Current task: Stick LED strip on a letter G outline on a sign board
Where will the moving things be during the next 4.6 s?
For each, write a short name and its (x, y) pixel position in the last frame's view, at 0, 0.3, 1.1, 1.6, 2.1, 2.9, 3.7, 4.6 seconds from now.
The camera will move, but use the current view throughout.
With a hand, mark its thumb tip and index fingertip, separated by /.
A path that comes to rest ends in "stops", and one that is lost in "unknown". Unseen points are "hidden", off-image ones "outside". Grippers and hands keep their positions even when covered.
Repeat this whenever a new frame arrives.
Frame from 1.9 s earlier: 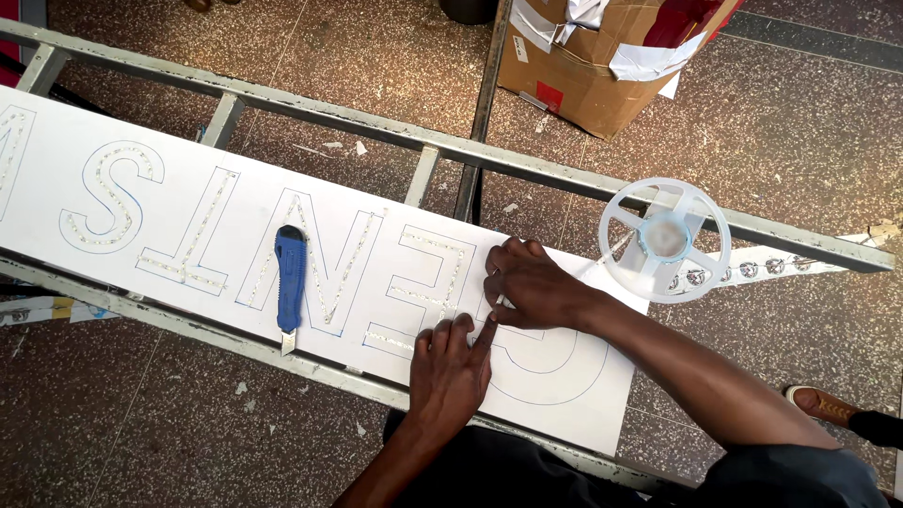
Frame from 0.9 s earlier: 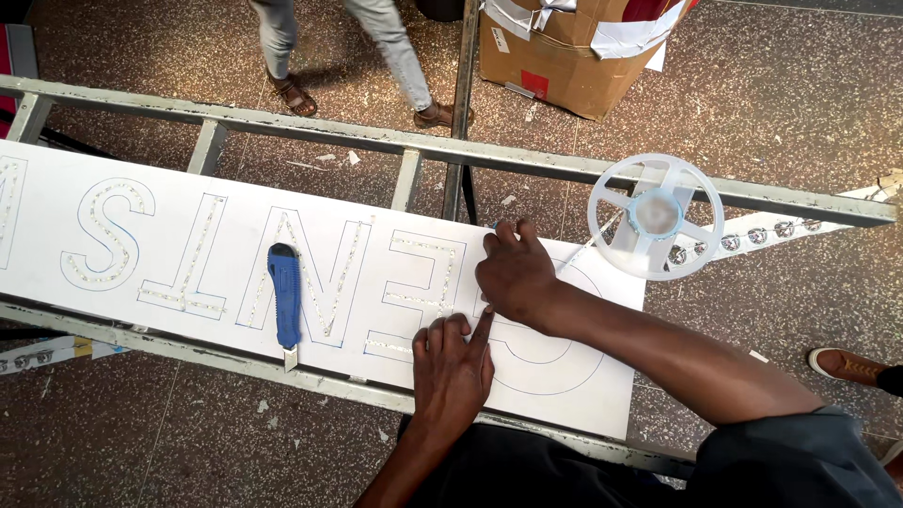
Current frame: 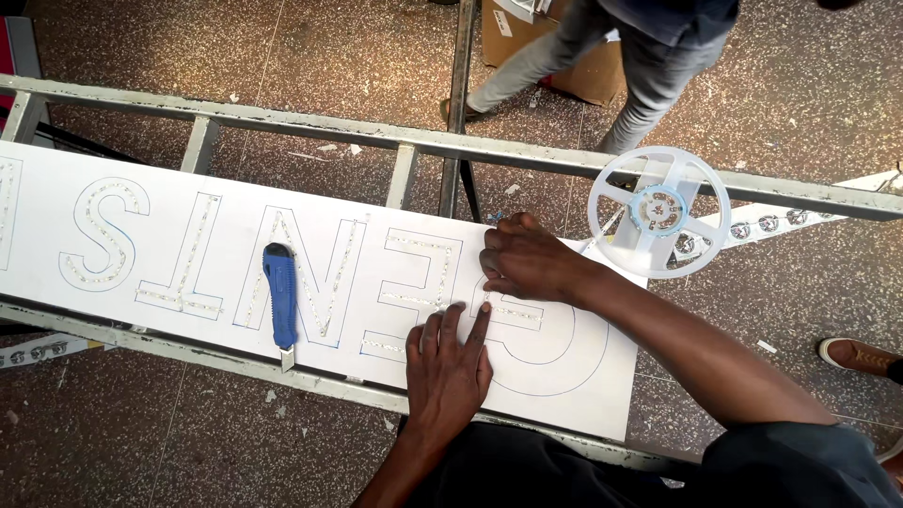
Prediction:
white LED strip: (487, 296) (485, 297) (488, 290) (492, 286) (505, 275) (504, 277) (513, 268) (532, 270)
left hand: (481, 347)/(485, 305) (481, 343)/(482, 302) (470, 342)/(479, 301) (482, 350)/(490, 290) (481, 347)/(493, 300) (462, 328)/(488, 301) (496, 313)/(509, 275) (480, 313)/(512, 277)
right hand: (489, 289)/(498, 274) (488, 292)/(499, 275) (495, 281)/(506, 263) (493, 277)/(511, 262) (517, 262)/(517, 262) (526, 265)/(526, 266) (531, 259)/(537, 261) (575, 275)/(586, 296)

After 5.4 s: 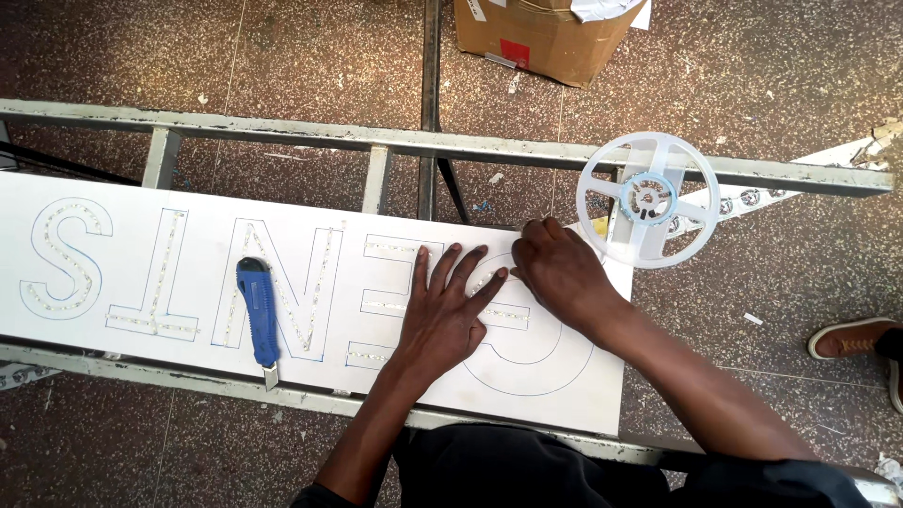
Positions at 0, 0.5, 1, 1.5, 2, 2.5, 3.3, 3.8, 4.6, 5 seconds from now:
translucent plastic LED strip reel: (648, 199) (648, 199) (648, 199) (648, 199) (648, 199) (648, 199) (648, 199) (648, 199) (711, 235) (768, 325)
white LED strip: (511, 270) (508, 271) (520, 268) (536, 269) (543, 268) (551, 268) (550, 265) (557, 270) (553, 267) (551, 278)
blue adhesive backing tape: hidden hidden hidden hidden hidden (571, 273) hidden hidden (570, 255) (604, 306)
left hand: (472, 315)/(506, 271) (468, 312)/(495, 275) (466, 313)/(496, 277) (495, 313)/(527, 272) (509, 317)/(536, 267) (516, 315)/(542, 265) (524, 315)/(545, 268) (526, 316)/(545, 271) (523, 317)/(540, 275) (521, 314)/(536, 272)
right hand: (520, 275)/(523, 256) (524, 263)/(531, 259) (553, 263)/(562, 266) (559, 270)/(569, 280) (562, 269)/(570, 276) (578, 278)/(594, 287) (571, 285)/(561, 252) (576, 273)/(595, 276) (760, 271)/(746, 272) (847, 337)/(858, 359)

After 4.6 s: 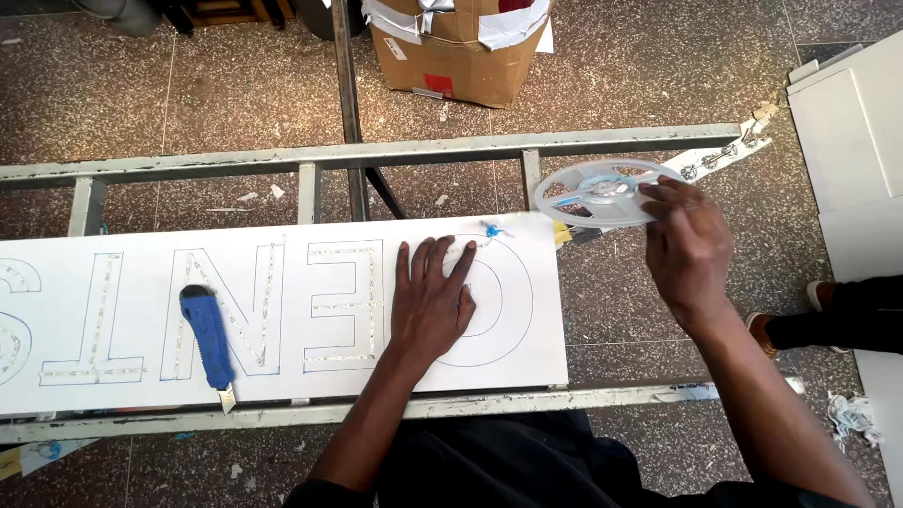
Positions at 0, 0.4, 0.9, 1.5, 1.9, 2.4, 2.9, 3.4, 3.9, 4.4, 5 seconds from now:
translucent plastic LED strip reel: (610, 193) (668, 259) (674, 448) (384, 430) (381, 418) stops
white LED strip: (481, 243) (482, 253) (479, 256) (486, 249) (486, 252) (479, 250) (481, 252) (483, 250) (488, 251) (487, 254) (495, 262)
blue adhesive backing tape: (494, 230) (532, 270) (512, 306) (498, 263) (498, 263) (488, 258) (481, 292) (482, 296) (499, 282) (498, 294) (493, 303)
right hand: (647, 210)/(636, 214) (721, 248)/(730, 263) (688, 399)/(694, 397) (463, 445)/(443, 438) (511, 263)/(513, 238) (501, 261)/(503, 251) (532, 294)/(530, 294) (492, 261)/(503, 243) (507, 257)/(504, 263) (507, 261)/(513, 266) (511, 273)/(519, 286)

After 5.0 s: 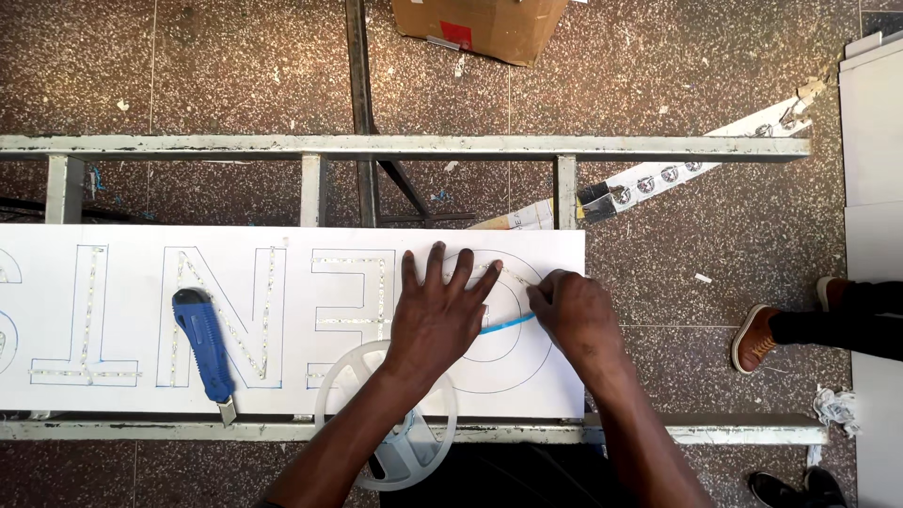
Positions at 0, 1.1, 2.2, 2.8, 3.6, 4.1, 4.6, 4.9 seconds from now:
white LED strip: (518, 278) (531, 286) (538, 318) (543, 327) (551, 329) (548, 326) (551, 333) (555, 342)
blue adhesive backing tape: (512, 323) (535, 331) (530, 359) (558, 353) (583, 345) (578, 347) (573, 358) (565, 385)
left hand: (479, 307)/(494, 265) (486, 322)/(522, 274) (485, 325)/(530, 297) (473, 333)/(540, 307) (557, 365)/(554, 352) (542, 364)/(550, 356) (543, 367)/(547, 356) (537, 376)/(537, 351)
right hand: (534, 290)/(540, 302) (546, 300)/(553, 327) (542, 340)/(547, 367) (561, 374)/(570, 383) (551, 287)/(530, 277) (550, 302)/(527, 284) (550, 362)/(557, 345) (554, 399)/(559, 398)

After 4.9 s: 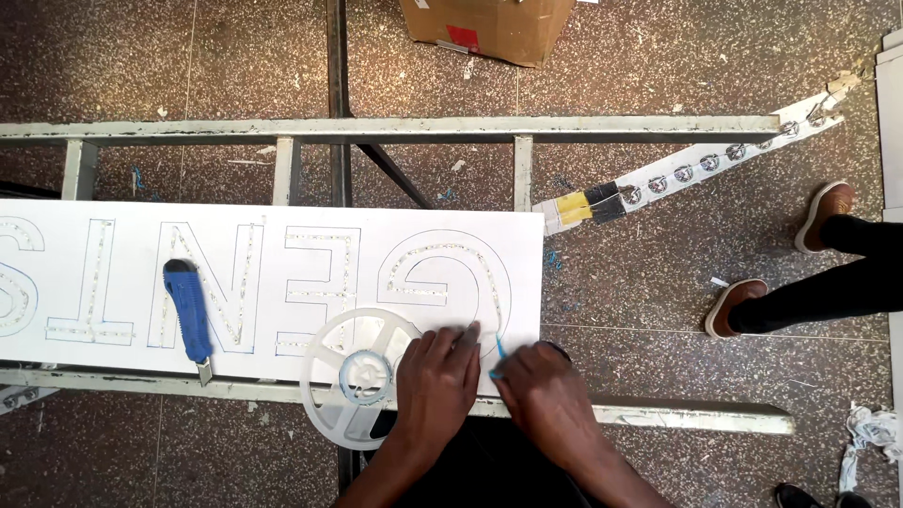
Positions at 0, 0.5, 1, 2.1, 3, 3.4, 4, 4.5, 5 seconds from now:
white LED strip: (498, 313) (491, 316) (486, 323) (480, 318) (481, 326) (484, 337) (487, 344) (474, 340) (471, 332)
blue adhesive backing tape: (499, 353) (447, 386) (451, 424) (461, 405) stops
left hand: (475, 344)/(476, 320) (451, 361)/(474, 333) (460, 356)/(472, 339) (440, 350)/(458, 338) (444, 365)/(465, 346) (442, 375)/(457, 360) (467, 381)/(472, 370) (436, 366)/(446, 355) (419, 365)/(438, 347)
right hand: (497, 370)/(502, 370) (431, 438)/(421, 418) (445, 448)/(428, 437) (513, 301)/(512, 309) (517, 322)/(496, 298) (519, 328)/(496, 302) (525, 346)/(489, 312) (523, 342)/(492, 309) (530, 339)/(495, 306)

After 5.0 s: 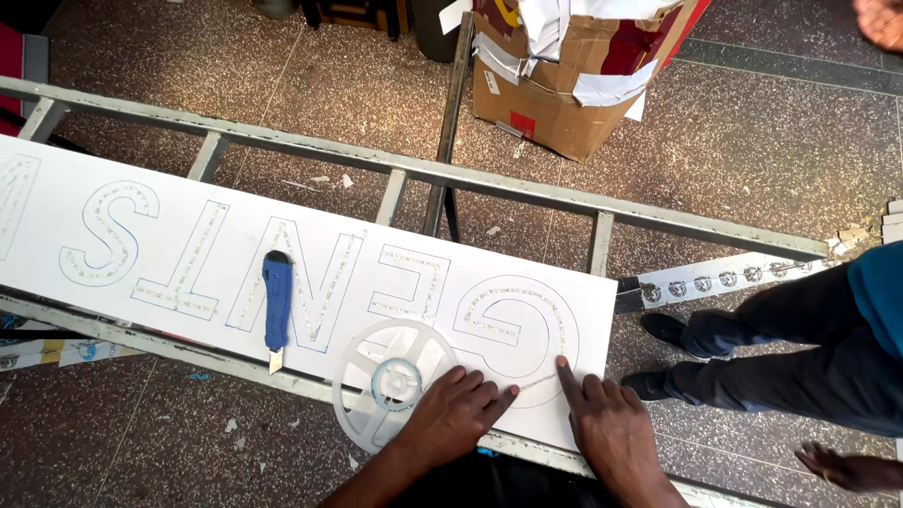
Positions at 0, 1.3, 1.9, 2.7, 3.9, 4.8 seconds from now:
left hand: (490, 398)/(512, 384) (473, 375)/(491, 368) (476, 379)/(490, 374) (474, 389)/(496, 388) (491, 382)/(488, 390) (474, 387)/(492, 391)
right hand: (591, 397)/(563, 359) (577, 388)/(566, 358) (578, 389)/(566, 358) (567, 389)/(559, 368) (566, 389)/(567, 389) (567, 394)/(561, 390)

